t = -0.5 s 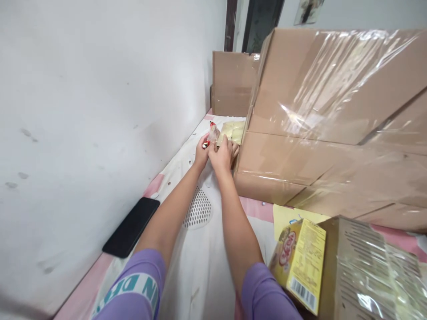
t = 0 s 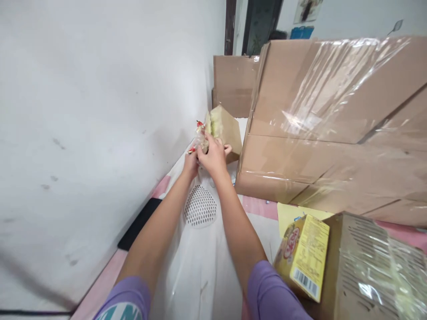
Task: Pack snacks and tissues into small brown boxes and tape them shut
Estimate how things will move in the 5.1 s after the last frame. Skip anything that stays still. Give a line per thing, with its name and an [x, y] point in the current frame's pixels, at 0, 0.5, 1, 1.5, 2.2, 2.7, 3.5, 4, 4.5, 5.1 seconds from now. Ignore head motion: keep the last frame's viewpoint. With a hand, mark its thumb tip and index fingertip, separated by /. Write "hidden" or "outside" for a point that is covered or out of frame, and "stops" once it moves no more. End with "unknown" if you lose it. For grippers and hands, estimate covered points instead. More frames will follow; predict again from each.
small brown box with torn corrugated flaps: [374, 271] [374, 271] [374, 271] [374, 271] [374, 271] [374, 271] [374, 271] [353, 283] [336, 281] [320, 279]
yellow cartoon snack box: [302, 257] [302, 257] [302, 257] [302, 257] [302, 257] [302, 257] [302, 257] [307, 254] [293, 243] [270, 264]
red and clear snack bag: [199, 140] [185, 191] [195, 181] [195, 182] [192, 175] [196, 181] [177, 208] [171, 252] stops
small brown box with loose tape-covered flaps: [223, 133] [220, 197] [225, 187] [225, 182] [225, 179] [223, 178] [233, 205] stops
white perforated fly swatter: [200, 206] [200, 206] [200, 206] [201, 211] [177, 181] hidden hidden hidden hidden hidden
left hand: [202, 147]/[202, 140] [186, 199]/[185, 177] [189, 193]/[171, 172] [207, 214]/[191, 186] [197, 198]/[187, 179] unknown
right hand: [200, 146]/[202, 134] [216, 204]/[214, 205] [209, 216]/[229, 187] [208, 208]/[232, 184] [205, 200]/[203, 196] [197, 198]/[204, 188] [260, 252]/[258, 233] outside unknown

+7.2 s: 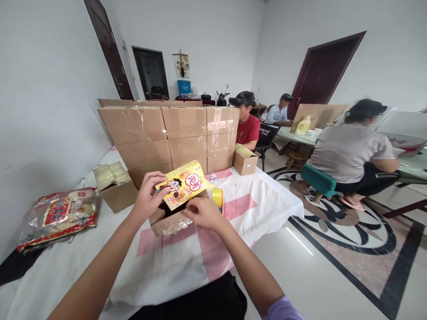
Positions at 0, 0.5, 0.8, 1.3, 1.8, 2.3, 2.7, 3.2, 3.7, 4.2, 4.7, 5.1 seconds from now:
small brown box with torn corrugated flaps: [175, 216] [171, 208] [175, 208] [180, 208] [175, 206] [174, 217] [173, 217] [174, 210] [168, 209] stops
yellow cartoon snack box: [181, 185] [168, 181] [160, 178] [172, 180] [176, 194] [177, 207] [177, 207] hidden hidden hidden hidden hidden
orange and blue tape dispenser with yellow roll: [218, 200] [218, 200] [218, 200] [218, 200] [218, 200] [218, 200] [218, 200] [218, 200] [214, 210] [217, 215] [259, 241] [220, 205]
right hand: [186, 211]/[187, 209] [180, 194]/[175, 192] unknown

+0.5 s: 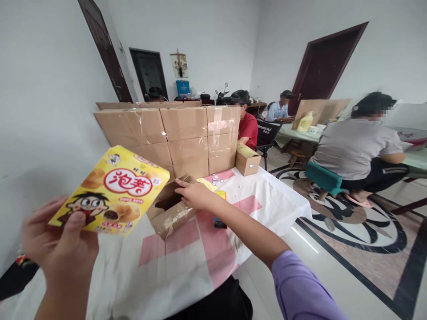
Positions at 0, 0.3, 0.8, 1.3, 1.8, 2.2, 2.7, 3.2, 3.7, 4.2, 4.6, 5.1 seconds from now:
small brown box with torn corrugated flaps: [173, 212] [177, 212] [183, 212] [178, 209] [177, 222] [176, 222] [176, 215] [170, 213] stops
yellow cartoon snack box: [169, 187] [160, 184] [173, 185] [179, 198] [179, 213] [179, 213] hidden hidden hidden hidden hidden hidden
orange and blue tape dispenser with yellow roll: [220, 212] [220, 212] [220, 212] [220, 212] [220, 212] [220, 212] [220, 212] [219, 213] [222, 219] [267, 247] [224, 207] [225, 206]

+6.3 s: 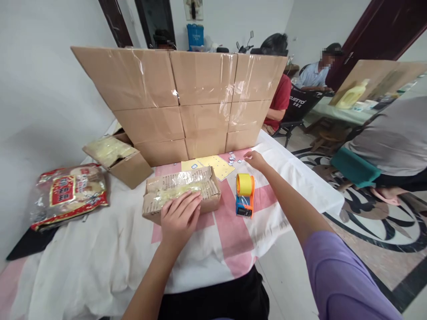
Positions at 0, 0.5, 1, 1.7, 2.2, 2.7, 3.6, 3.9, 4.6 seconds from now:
small brown box with torn corrugated flaps: [181, 193] [178, 199] [177, 199] [179, 196] [166, 194] [169, 193] [165, 195] [167, 194] [162, 196]
small white and blue sticker label: hidden hidden [239, 155] [243, 152] [211, 191] [207, 190] [202, 189] [204, 188] [201, 195]
left hand: [196, 205]/[203, 200] [196, 206]/[202, 201] [197, 204]/[202, 199] [195, 207]/[202, 199] [185, 210]/[189, 202] [187, 212]/[188, 205] [189, 212]/[187, 205] [183, 213]/[184, 204] [137, 216]/[133, 207]
right hand: [246, 159]/[243, 159] [234, 161]/[231, 159] [237, 155]/[238, 156] [244, 150]/[245, 151] [210, 191]/[211, 190] [206, 188]/[208, 188] [204, 190]/[200, 189] [207, 193]/[207, 181] [204, 198]/[201, 200]

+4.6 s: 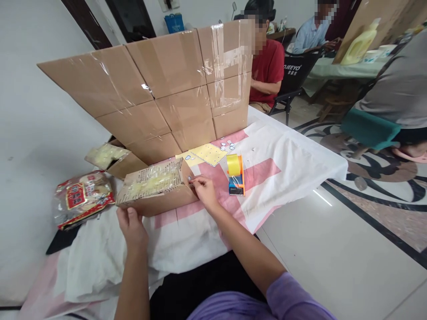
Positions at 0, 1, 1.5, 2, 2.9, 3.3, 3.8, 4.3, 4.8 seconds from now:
small white and blue sticker label: [190, 180] [194, 179] [194, 174] [194, 173] [193, 174] [194, 176] [193, 173] stops
right hand: [194, 182]/[190, 185] [193, 179]/[193, 179] [192, 172]/[194, 174] [194, 171]/[191, 172] [200, 179]/[188, 173] [199, 180]/[188, 174] [199, 176]/[189, 169] [197, 174]/[195, 173] [197, 170]/[197, 170]

